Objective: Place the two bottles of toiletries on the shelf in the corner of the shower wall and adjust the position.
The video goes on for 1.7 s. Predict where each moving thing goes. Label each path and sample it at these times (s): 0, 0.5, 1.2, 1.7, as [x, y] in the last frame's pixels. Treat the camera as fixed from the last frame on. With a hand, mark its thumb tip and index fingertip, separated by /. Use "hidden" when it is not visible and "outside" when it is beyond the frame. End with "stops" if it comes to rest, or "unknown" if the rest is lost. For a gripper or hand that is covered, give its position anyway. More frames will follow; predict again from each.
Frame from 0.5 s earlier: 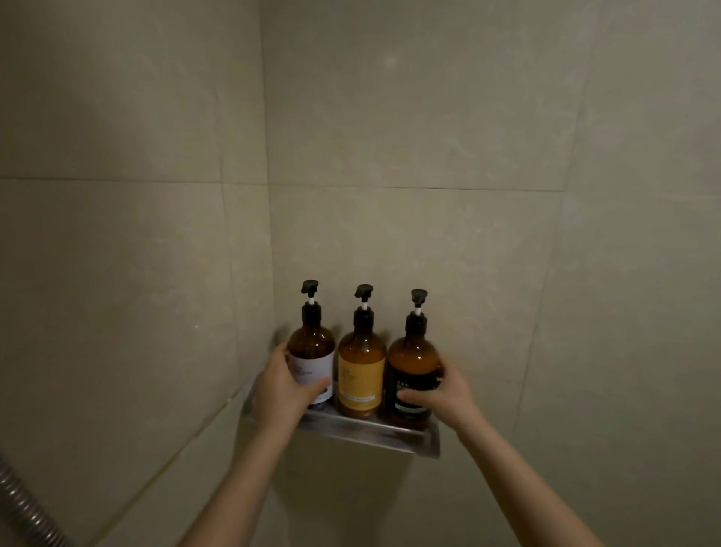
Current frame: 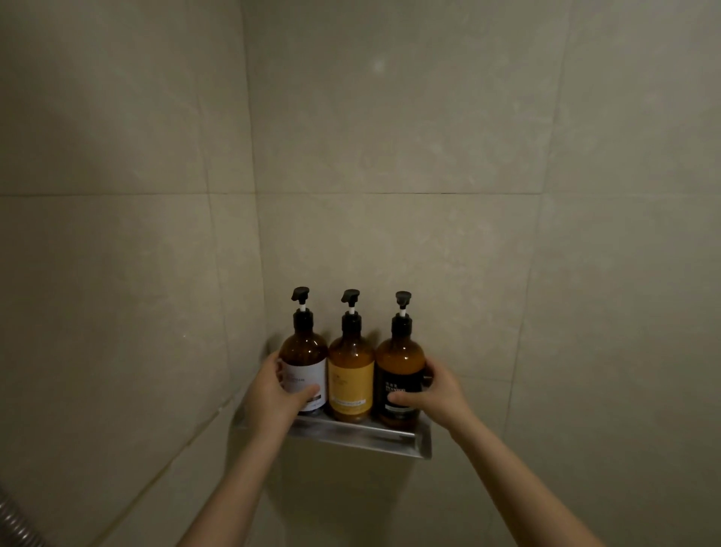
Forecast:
left hand: [321, 391]/[287, 354] [320, 393]/[285, 354] [319, 407]/[285, 353] [320, 406]/[285, 354]

